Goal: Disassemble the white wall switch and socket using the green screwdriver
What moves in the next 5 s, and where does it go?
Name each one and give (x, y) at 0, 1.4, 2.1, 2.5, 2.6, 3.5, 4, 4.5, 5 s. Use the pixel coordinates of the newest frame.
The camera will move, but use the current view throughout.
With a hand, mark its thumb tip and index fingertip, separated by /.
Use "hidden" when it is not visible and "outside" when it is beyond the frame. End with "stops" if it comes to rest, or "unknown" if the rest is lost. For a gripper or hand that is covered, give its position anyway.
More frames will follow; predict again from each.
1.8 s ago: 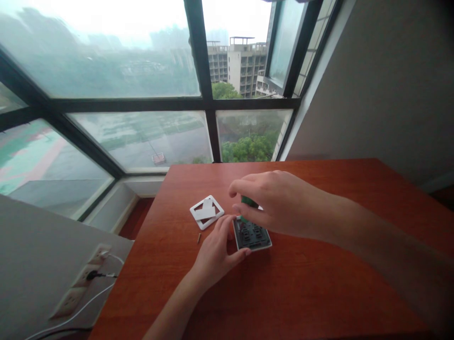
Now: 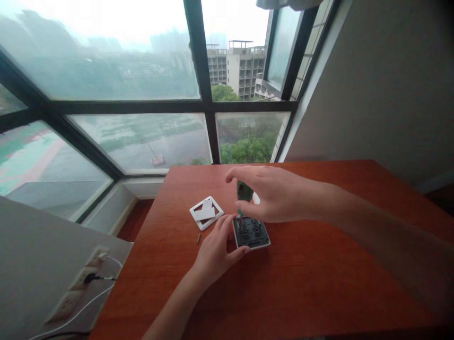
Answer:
green screwdriver: (243, 200) (250, 192) (249, 194) (250, 194) (260, 193) (285, 207) stops
left hand: (245, 249)/(238, 217) (246, 238)/(240, 209) (245, 237)/(239, 209) (245, 238)/(238, 208) (244, 238)/(238, 209) (236, 219)/(236, 226) (235, 222)/(236, 226) (235, 220)/(237, 224) (218, 218)/(222, 221)
right hand: (239, 202)/(228, 184) (246, 195)/(238, 180) (248, 198)/(234, 186) (254, 198)/(236, 186) (267, 195)/(253, 183) (300, 198)/(299, 198) stops

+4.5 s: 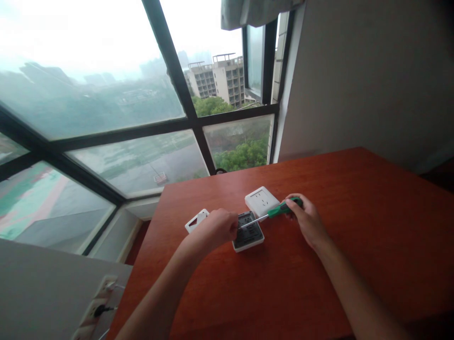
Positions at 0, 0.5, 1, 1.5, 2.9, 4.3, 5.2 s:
green screwdriver: (275, 211) (276, 211) (276, 212) (275, 202) (264, 207) stops
dark gray switch module: (248, 230) (248, 230) (248, 230) (248, 230) (249, 233) (180, 259) (182, 262)
small metal screw: hidden (219, 229) (196, 248) stops
left hand: (230, 230)/(233, 233) (212, 230)/(217, 232) (195, 249)/(196, 249) (196, 238)/(199, 237) (254, 258)/(252, 221) (186, 268)/(181, 241) (252, 252)/(250, 218)
right hand: (287, 200)/(288, 201) (287, 200)/(287, 200) (288, 200)/(288, 200) (292, 199)/(292, 200) (280, 206)/(274, 206) (281, 206)/(275, 205) (283, 205)/(277, 204)

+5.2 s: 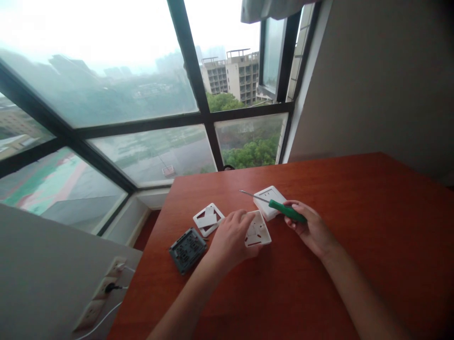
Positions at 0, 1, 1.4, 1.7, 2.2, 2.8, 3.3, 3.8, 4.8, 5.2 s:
green screwdriver: (275, 204) (276, 203) (275, 204) (274, 205) (273, 206) (272, 208) (272, 208) (272, 208) (264, 219) (243, 230)
dark gray switch module: (188, 250) (188, 250) (193, 247) (189, 246) (230, 248) (239, 243) (235, 247) stops
white switch back box: (255, 230) (187, 202) stops
white switch rocker: (207, 220) (207, 220) (207, 220) (207, 220) (207, 220) (207, 220) (211, 219) (211, 221) (233, 244) (233, 245)
left hand: (258, 249)/(258, 216) (199, 222)/(190, 204) (200, 253)/(194, 229) (198, 252)/(189, 228) (237, 264)/(237, 230) (246, 255)/(241, 223) (220, 223)/(206, 217) (217, 224)/(214, 216) (236, 257)/(239, 232) (236, 254)/(239, 233)
right hand: (293, 205)/(287, 204) (294, 205)/(288, 203) (292, 206)/(287, 204) (291, 206)/(286, 205) (291, 207)/(285, 206) (288, 209)/(282, 207) (288, 210)/(282, 208) (289, 209)/(282, 207) (272, 220)/(265, 218) (244, 241)/(244, 240)

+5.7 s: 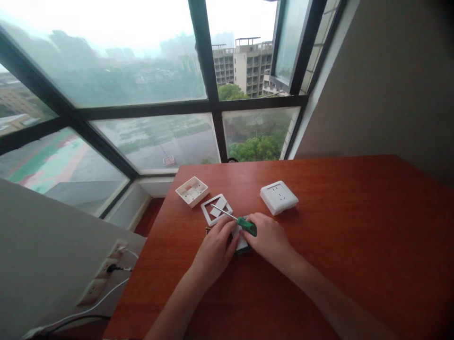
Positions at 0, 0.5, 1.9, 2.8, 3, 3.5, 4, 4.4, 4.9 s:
green screwdriver: (241, 222) (243, 221) (256, 206) (250, 215) (248, 214) (247, 211) (247, 210) (253, 208) (254, 208)
white switch rocker: (219, 207) (219, 207) (245, 215) (249, 232) stops
left hand: (238, 236)/(242, 225) (238, 236)/(242, 223) (247, 221)/(247, 206) (237, 231)/(240, 222) (238, 231)/(242, 222) (239, 230)/(241, 224) (239, 231)/(242, 225) (221, 214)/(223, 207) (227, 214)/(224, 199)
right hand: (244, 231)/(246, 229) (246, 230)/(247, 230) (249, 219)/(253, 219) (250, 226)/(251, 222) (248, 227)/(250, 221) (247, 220)/(249, 217) (246, 220)/(249, 218) (252, 214)/(254, 217) (253, 215)/(254, 217)

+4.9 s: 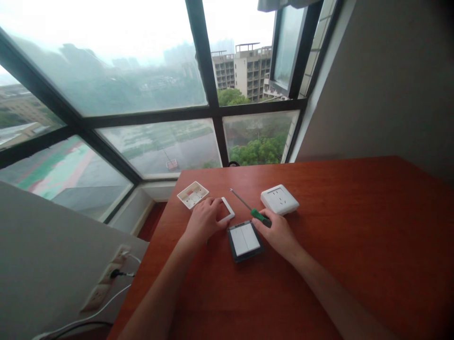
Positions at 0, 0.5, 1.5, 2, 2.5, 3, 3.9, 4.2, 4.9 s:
green screwdriver: (255, 212) (258, 213) (259, 217) (257, 218) (263, 216) (295, 186) (334, 267) (330, 281) (325, 277)
dark gray switch module: (245, 241) (245, 241) (248, 241) (189, 223) (180, 219) (177, 222) stops
white switch frame: (221, 212) (243, 232) (248, 238) (189, 220) (180, 217) (176, 220) stops
white switch rocker: (239, 240) (239, 240) (245, 240) (187, 218) (178, 215) (173, 219) stops
white switch rocker: (250, 236) (250, 236) (253, 236) (193, 221) (184, 217) (180, 221) stops
white wall socket body: (279, 200) (279, 200) (279, 200) (279, 200) (279, 200) (279, 200) (269, 223) stops
white socket frame: (279, 198) (279, 198) (279, 198) (279, 198) (279, 198) (279, 198) (269, 221) stops
left hand: (228, 218)/(225, 203) (244, 246)/(245, 215) (248, 256)/(251, 220) (195, 229)/(186, 208) (188, 222)/(176, 204) (234, 218)/(233, 200) (271, 244)/(270, 210) (275, 240)/(273, 209) (274, 241)/(271, 208)
right hand: (254, 219)/(256, 222) (256, 220)/(256, 222) (258, 224)/(259, 226) (258, 226)/(258, 228) (263, 224)/(264, 225) (292, 191)/(292, 192) (344, 283)/(332, 263) (341, 299)/(328, 275) (346, 301)/(325, 275)

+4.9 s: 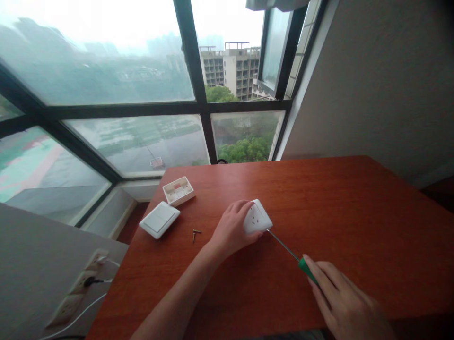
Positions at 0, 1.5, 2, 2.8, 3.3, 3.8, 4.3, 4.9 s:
green screwdriver: (304, 265) (300, 265) (303, 263) (308, 248) (311, 225) (299, 216) (297, 216) (296, 208)
white wall socket body: (255, 218) (254, 217) (257, 218) (257, 218) (259, 222) (257, 230) stops
white socket frame: (256, 217) (255, 216) (258, 218) (216, 204) (210, 204) stops
left hand: (259, 236)/(257, 204) (258, 233)/(256, 203) (262, 238)/(260, 207) (222, 210)/(222, 193) (261, 242)/(258, 210) (256, 251)/(256, 218) stops
right hand: (322, 285)/(305, 264) (303, 275)/(296, 263) (306, 265)/(296, 265) (310, 257)/(305, 248) (326, 238)/(315, 224) (312, 209)/(313, 203) (302, 203)/(304, 203) (299, 189)/(304, 192)

